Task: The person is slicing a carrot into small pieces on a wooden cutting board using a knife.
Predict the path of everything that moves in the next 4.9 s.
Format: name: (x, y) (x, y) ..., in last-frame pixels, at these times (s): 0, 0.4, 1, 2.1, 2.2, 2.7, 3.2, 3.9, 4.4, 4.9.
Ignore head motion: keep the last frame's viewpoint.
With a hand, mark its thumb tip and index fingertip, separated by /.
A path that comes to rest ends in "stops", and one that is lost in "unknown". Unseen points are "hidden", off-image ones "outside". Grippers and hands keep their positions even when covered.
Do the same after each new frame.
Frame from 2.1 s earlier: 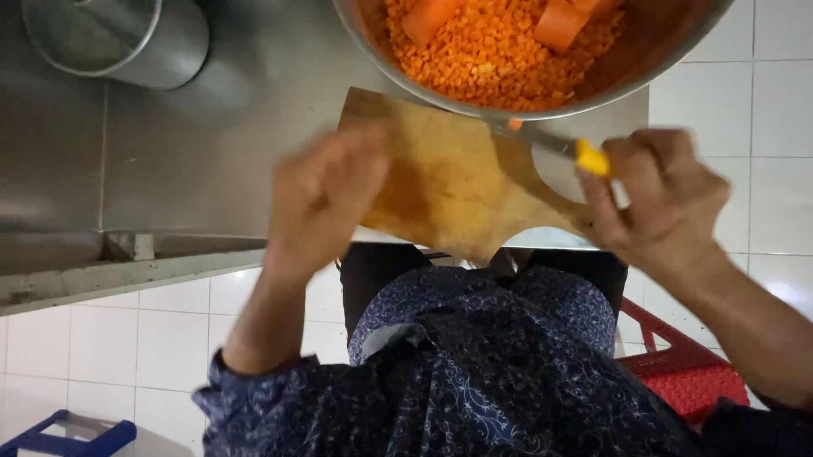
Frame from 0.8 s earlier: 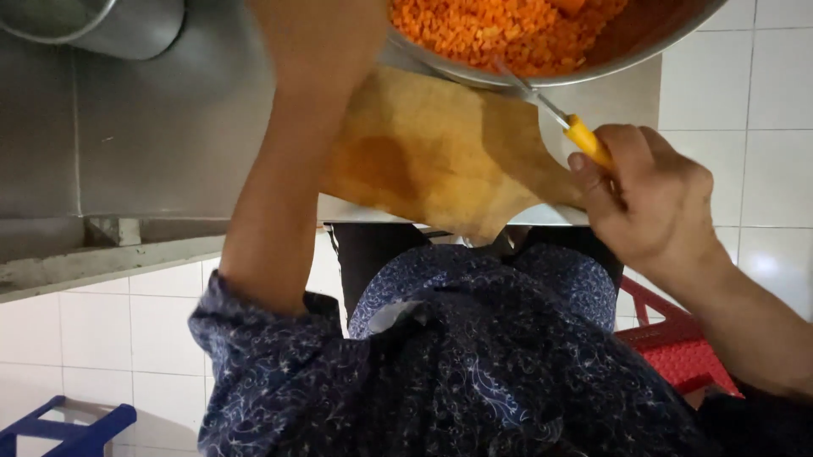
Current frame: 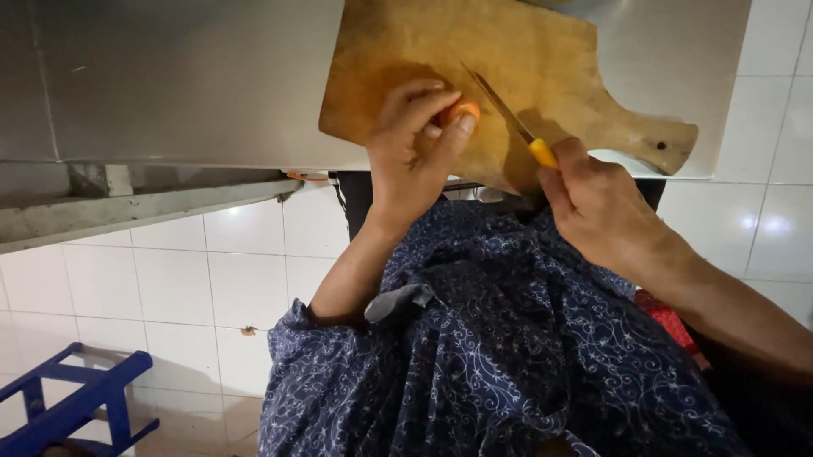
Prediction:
yellow-handled knife: (518, 127) (512, 127) (513, 146) (487, 139) (488, 139) (488, 142) (496, 144) (502, 137) (492, 141) (489, 141)
left hand: (466, 121)/(460, 98) (467, 119)/(457, 116) (468, 116)/(457, 113) (464, 122)/(450, 119) (464, 122)/(452, 119) (462, 122)/(450, 117) (465, 125)/(450, 120) (468, 125)/(456, 118) (471, 130)/(456, 127) (468, 126)/(455, 131)
right hand: (543, 175)/(556, 160) (539, 171)/(561, 142) (532, 193)/(549, 173) (503, 192)/(527, 173) (499, 185)/(528, 175) (510, 193)/(525, 185) (506, 189)/(540, 180) (505, 177)/(540, 170) (496, 185)/(538, 166) (503, 190)/(505, 189)

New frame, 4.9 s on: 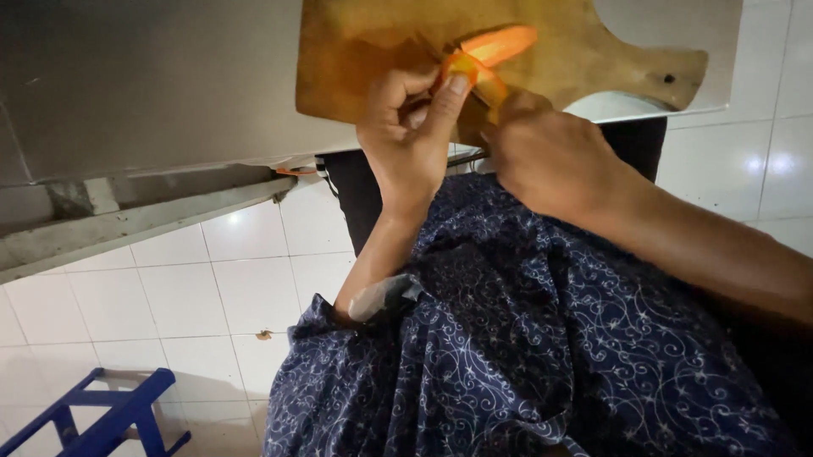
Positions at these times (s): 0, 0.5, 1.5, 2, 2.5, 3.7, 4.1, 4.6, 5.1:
yellow-handled knife: (484, 104) (490, 119) (509, 98) (515, 91) (509, 64) (511, 90) (512, 98) (497, 91) (495, 94)
carrot piece: (457, 72) (466, 96) (467, 64) (461, 70) (463, 72) (470, 66) stops
left hand: (459, 84)/(446, 93) (470, 106)/(453, 103) (465, 68)/(447, 64) (464, 73)/(449, 71) (468, 73)/(450, 63) (477, 72)/(460, 62) (477, 76)/(465, 69) (471, 76)/(462, 80) (471, 72)/(462, 74)
right hand: (504, 154)/(507, 154) (513, 151)/(525, 145) (510, 126)/(555, 126) (522, 117)/(559, 127) (525, 106)/(532, 97) (520, 139)/(553, 138) (518, 147)/(562, 108) (521, 135)/(536, 135) (511, 132)/(531, 131)

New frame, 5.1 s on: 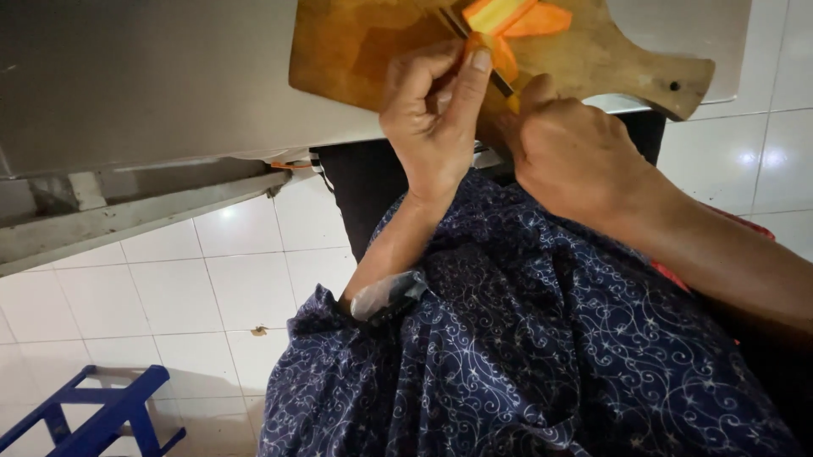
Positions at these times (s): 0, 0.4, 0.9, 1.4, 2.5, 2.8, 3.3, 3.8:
yellow-handled knife: (499, 83) (498, 88) (513, 84) (510, 80) (508, 78) (506, 88) (516, 83) (508, 92)
carrot piece: (476, 49) (481, 49) (471, 53) (468, 54) stops
right hand: (516, 123)/(537, 123) (489, 126)/(523, 109) (524, 128)/(539, 137) (516, 132)/(557, 114) (521, 128)/(554, 123) (516, 138)/(556, 114) (523, 136)/(556, 129) (515, 141)/(558, 115)

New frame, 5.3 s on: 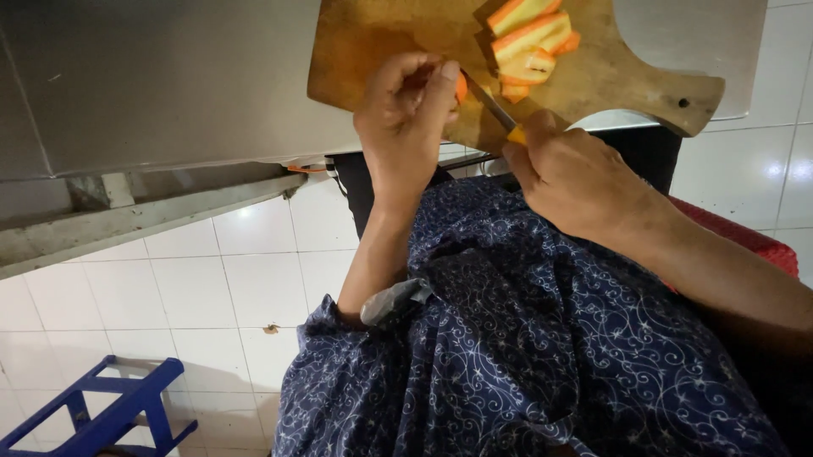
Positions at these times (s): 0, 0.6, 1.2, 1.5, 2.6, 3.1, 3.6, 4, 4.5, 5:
yellow-handled knife: (499, 113) (510, 100) (512, 87) (520, 96) (511, 109) (510, 117) (509, 116) (506, 113) (502, 114) (499, 107)
carrot piece: (457, 86) (462, 82) (467, 85) (469, 86) (464, 82) (468, 89) stops
small pale carrot scrap: hidden (489, 77) (489, 65) (460, 45) (466, 52) stops
left hand: (447, 75)/(446, 75) (463, 90)/(439, 58) (466, 101)/(490, 68) (452, 102)/(466, 46) (451, 85)/(454, 62) (464, 96)/(453, 67) (472, 87)/(457, 67) stops
right hand: (511, 150)/(535, 157) (534, 133)/(562, 140) (540, 130)/(561, 78) (552, 132)/(579, 115) (532, 154)/(548, 136) (531, 160)/(534, 118) (526, 165)/(547, 144) (520, 161)/(545, 151) (508, 157)/(548, 156) (535, 150)/(544, 144)

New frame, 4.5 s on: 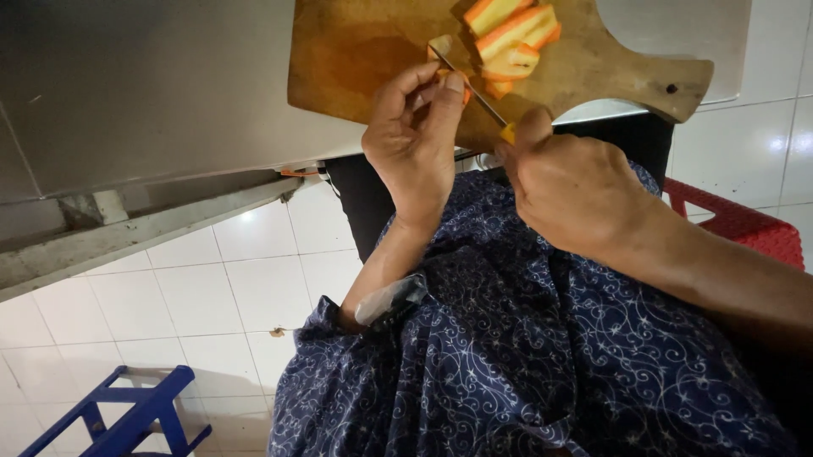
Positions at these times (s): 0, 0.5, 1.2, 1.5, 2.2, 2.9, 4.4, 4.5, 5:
carrot piece: (456, 85) (454, 82) (468, 92) (463, 98) (464, 96) (468, 97) (470, 87) stops
left hand: (454, 84)/(439, 70) (451, 85)/(441, 68) (466, 94)/(451, 77) stops
right hand: (498, 153)/(539, 150) (525, 144)/(533, 138) (516, 157)/(515, 133) (519, 135)/(534, 140) (510, 159)/(543, 148) (529, 164)/(530, 129) (540, 164)/(534, 147) (540, 165)/(530, 149) (535, 156)/(527, 150)

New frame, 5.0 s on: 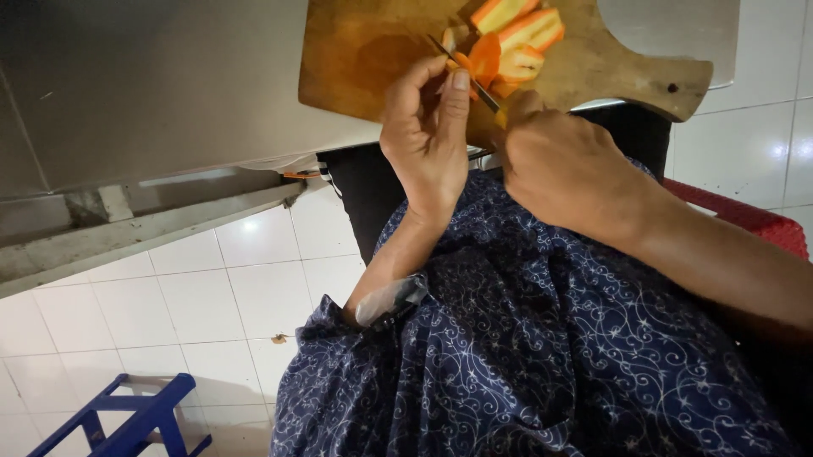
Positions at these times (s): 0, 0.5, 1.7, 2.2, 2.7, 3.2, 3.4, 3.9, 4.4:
yellow-handled knife: (486, 98) (490, 97) (488, 104) (493, 111) (494, 118) (480, 115) (478, 110) (476, 76) (540, 61)
carrot piece: (462, 75) (462, 73) (450, 86) (461, 90) (469, 93) (477, 82) (469, 65) (382, 21) (361, 13)
left hand: (459, 81)/(443, 62) (461, 82)/(442, 63) outside/(445, 32) outside/(462, 57) outside/(469, 69) outside/(474, 54) outside/(490, 7) outside (434, 60)/(442, 26)
right hand: (531, 144)/(524, 139) (529, 144)/(530, 126) (493, 153)/(519, 157) (496, 159)/(522, 162) (491, 164)/(518, 165) (480, 157)/(499, 156) (480, 150)/(489, 153) (462, 112)/(467, 110) (544, 108)/(554, 112)

